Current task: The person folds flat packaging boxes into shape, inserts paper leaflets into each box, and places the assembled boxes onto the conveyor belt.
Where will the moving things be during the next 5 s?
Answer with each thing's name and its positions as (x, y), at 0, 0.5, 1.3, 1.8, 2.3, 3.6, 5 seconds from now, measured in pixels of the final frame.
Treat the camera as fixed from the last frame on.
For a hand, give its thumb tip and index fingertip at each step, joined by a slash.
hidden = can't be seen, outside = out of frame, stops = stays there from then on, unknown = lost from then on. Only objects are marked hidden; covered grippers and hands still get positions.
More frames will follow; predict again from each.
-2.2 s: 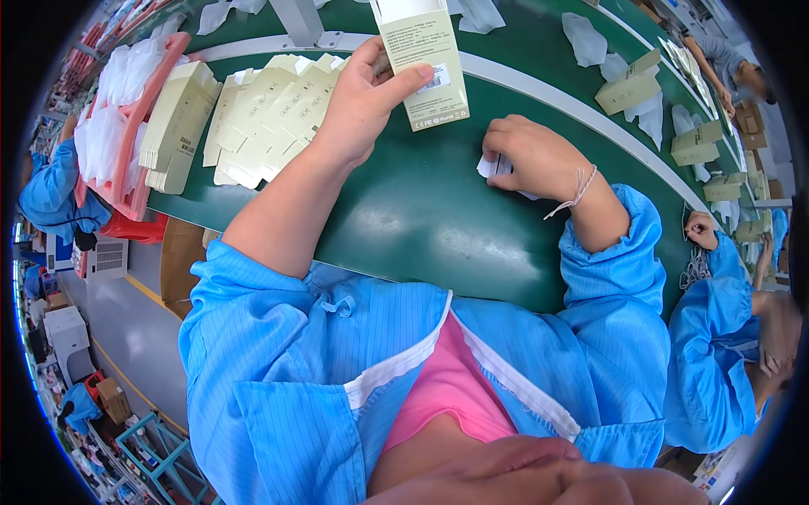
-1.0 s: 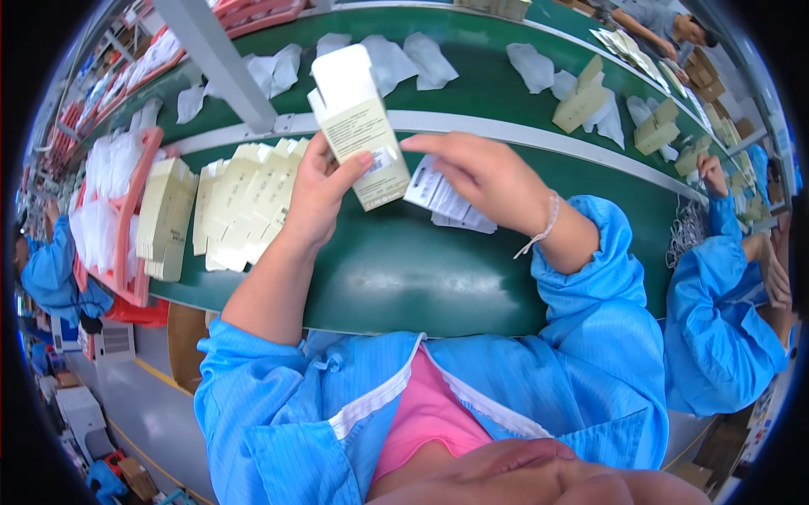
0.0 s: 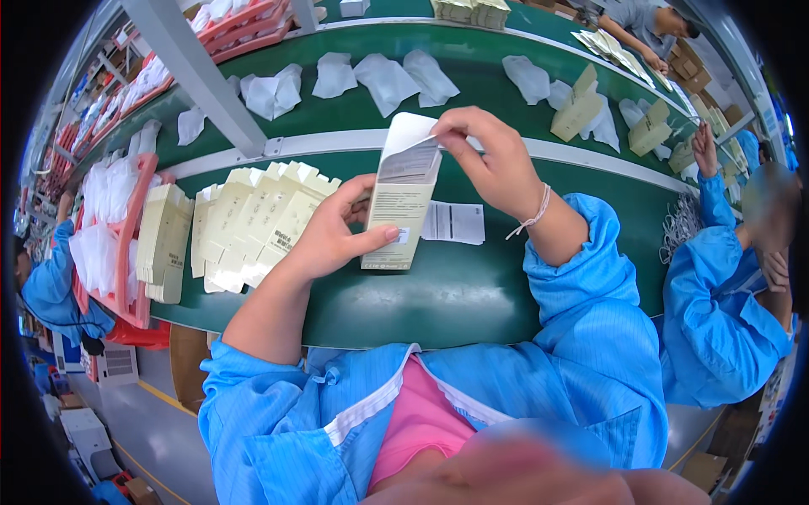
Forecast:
cream packaging box: (398, 208) (392, 188) (467, 91) (525, 88) (555, 98) stops
cream packaging box: (293, 225) (293, 225) (288, 218) (352, 208) (395, 199) (383, 244) (332, 162)
printed paper leaflet: (453, 222) (453, 222) (453, 222) (453, 222) (453, 222) hidden (424, 226)
left hand: (395, 236)/(392, 183) (394, 232)/(376, 175) (349, 227)/(326, 174) (361, 238)/(349, 169) (389, 237)/(355, 139) (398, 257)/(377, 229) (340, 183)/(324, 153)
right hand: (451, 138)/(438, 130) (420, 175)/(407, 141) (482, 98)/(491, 91) (523, 85)/(546, 56) (410, 217)/(410, 110) (398, 253)/(368, 240) (432, 237)/(431, 217)

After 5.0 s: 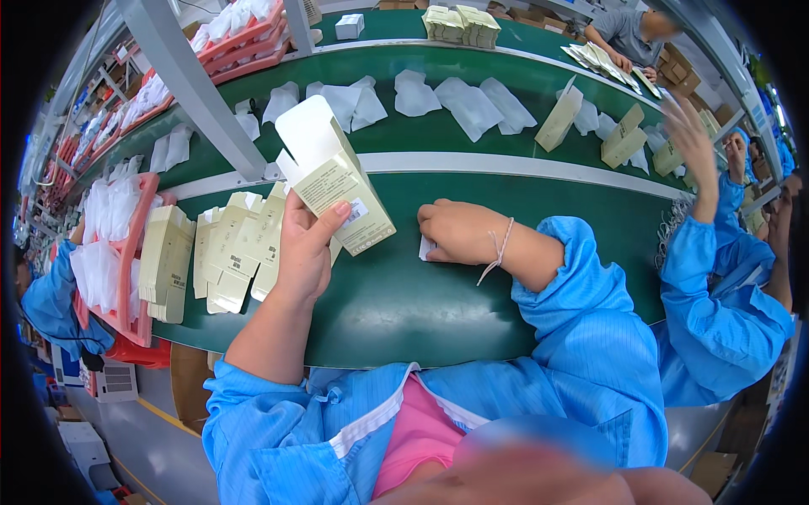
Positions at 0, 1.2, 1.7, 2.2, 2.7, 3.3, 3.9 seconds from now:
cream packaging box: (335, 183) (414, 240) (409, 243) (408, 236) (399, 205) (511, 109) (533, 108)
cream packaging box: (273, 246) (273, 246) (273, 246) (273, 246) (273, 246) (361, 231) (365, 240)
printed paper leaflet: (427, 247) (425, 168) (412, 175) (426, 186) hidden hidden hidden
left hand: (343, 205)/(327, 174) (408, 271)/(403, 216) (408, 264)/(399, 206) (410, 263)/(402, 208) (405, 244)/(382, 187) (378, 253)/(369, 193) (365, 232)/(344, 173)
right hand: (435, 259)/(433, 238) (462, 155)/(460, 148) (447, 169)/(447, 161) (462, 173)/(457, 164) (411, 232)/(417, 207) (525, 109)/(532, 100) (519, 105)/(533, 82)

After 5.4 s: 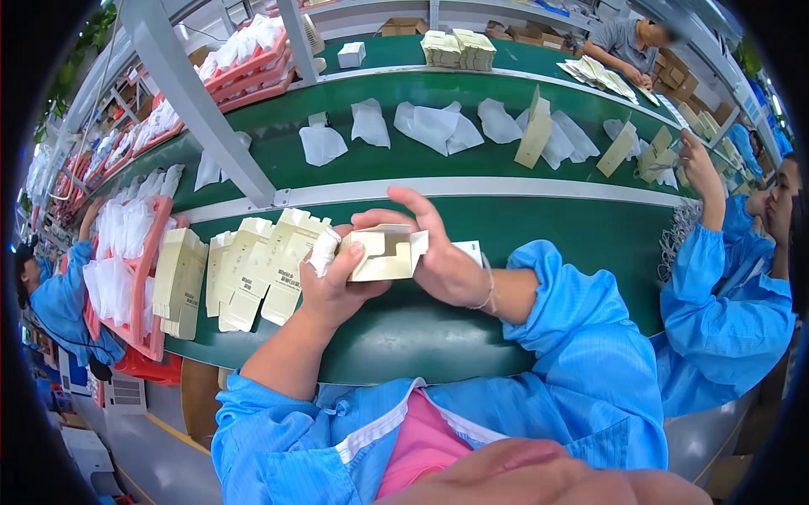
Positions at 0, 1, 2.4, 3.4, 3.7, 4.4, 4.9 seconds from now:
cream packaging box: (383, 252) (373, 241) (351, 226) (361, 233) (363, 236) (369, 245) (372, 249)
printed paper leaflet: (468, 252) (468, 252) (433, 270) (442, 275) (436, 273) (417, 193) (400, 207)
left hand: (380, 278)/(362, 237) (385, 263)/(333, 217) (370, 234)/(327, 189) (381, 245)/(347, 196) unknown
right hand: (410, 251)/(384, 203) (395, 265)/(376, 225) (443, 283)/(433, 257) (435, 280)/(433, 269) (433, 284)/(432, 268) (450, 175)/(446, 172) (429, 198)/(425, 193)

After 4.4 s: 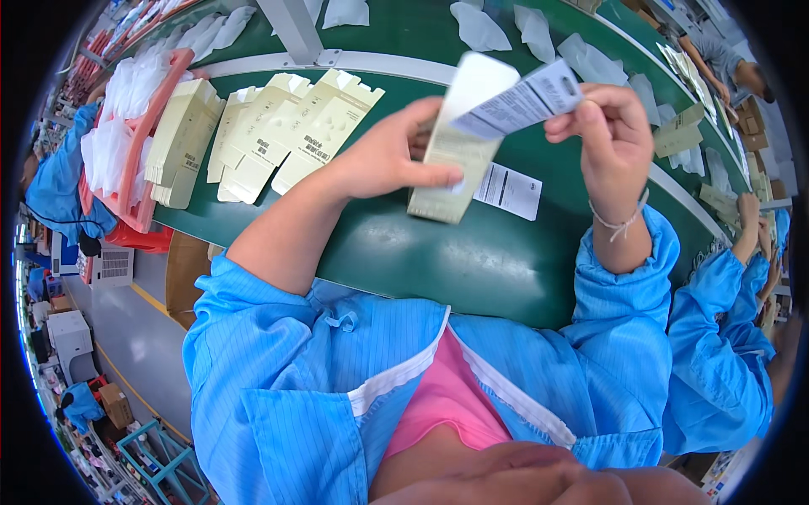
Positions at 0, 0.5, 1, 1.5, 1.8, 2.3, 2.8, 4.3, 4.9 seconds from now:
cream packaging box: (458, 145) (461, 151) (466, 120) (614, 73) (611, 68) (685, 149) stops
cream packaging box: (327, 129) (327, 129) (327, 129) (347, 119) (398, 111) (405, 109) stops
printed paper leaflet: (521, 102) (488, 109) hidden hidden hidden hidden hidden hidden hidden
item in white foam bag: (479, 28) (479, 28) (479, 28) (479, 28) (479, 28) (514, 33) (522, 31) (517, 53) (507, 33)
left hand: (461, 174)/(459, 107) (465, 189)/(466, 119) (457, 181)/(450, 104) (412, 166)/(409, 110) (414, 151)/(401, 93) (427, 152)/(413, 97) (429, 152)/(416, 102) stops
right hand: (576, 103)/(572, 97) (530, 114)/(526, 106) (472, 169)/(471, 145) (603, 80)/(610, 74) (598, 73)/(619, 57) (510, 19)/(516, 11) (522, 15)/(526, 16) (557, 37)/(553, 42) (545, 36)/(544, 34)

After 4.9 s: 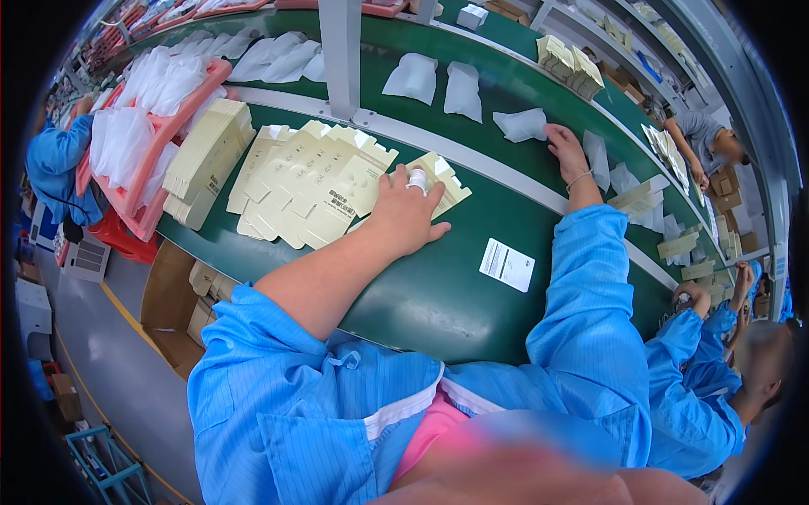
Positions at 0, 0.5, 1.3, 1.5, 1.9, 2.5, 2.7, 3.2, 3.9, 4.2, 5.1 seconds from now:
cream packaging box: (436, 184) (434, 188) (501, 200) (501, 218) (524, 251) (468, 264) (470, 261) (487, 253) (459, 184) (478, 196) (505, 246)
printed paper leaflet: (507, 264) (507, 264) (507, 264) (507, 264) (507, 264) (507, 264) (507, 264) (507, 264) (507, 264) (491, 254) (530, 188)
item in white foam bag: (521, 125) (531, 130) (565, 171) stops
left hand: (444, 225)/(437, 182) (440, 216)/(434, 162) (480, 215)/(471, 129) (475, 227)/(465, 134) (482, 242)/(504, 211) (480, 249)/(519, 236) (479, 245)/(521, 235) (473, 250)/(514, 225) (471, 179)/(432, 128) (468, 186)/(453, 142) (486, 243)/(486, 194)
right hand: (548, 127)/(547, 124) (562, 134)/(563, 130) (513, 211)/(519, 177) (501, 238)/(516, 189) (518, 242)/(516, 189) (519, 244)/(504, 195) (509, 239)/(495, 208) (494, 234)/(494, 191) (495, 270)/(492, 242) (495, 268)/(491, 246) (567, 178)/(563, 166)

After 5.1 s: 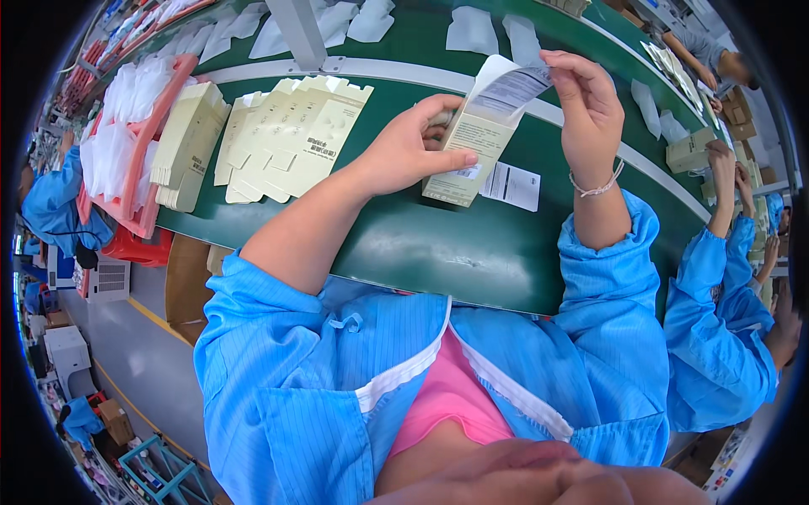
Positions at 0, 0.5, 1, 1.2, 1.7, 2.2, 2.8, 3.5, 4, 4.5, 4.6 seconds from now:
cream packaging box: (474, 141) (475, 79) (579, 70) (581, 68) (586, 69) (602, 75) stops
cream packaging box: (326, 136) (326, 136) (361, 108) (395, 114) (406, 131) (433, 129) (449, 100) (446, 143) (452, 115) (410, 71) (420, 77)
left hand: (474, 159)/(468, 109) (449, 124)/(432, 65) (434, 157)/(428, 95) (418, 155)/(402, 93) (412, 151)/(408, 83) (440, 155)/(433, 71) (452, 152)/(422, 58) (454, 170)/(441, 94) (465, 140)/(422, 50) (414, 80)/(408, 61) (420, 83)/(412, 63)
right hand: (552, 72)/(543, 59) (495, 98)/(504, 84) (580, 76)/(594, 65) (583, 74)/(606, 60) (582, 74)/(606, 58) (466, 116)/(465, 84) (484, 102)/(477, 69) (463, 159)/(444, 115) (470, 153)/(488, 80) (494, 193)/(467, 154) (496, 197)/(474, 162)

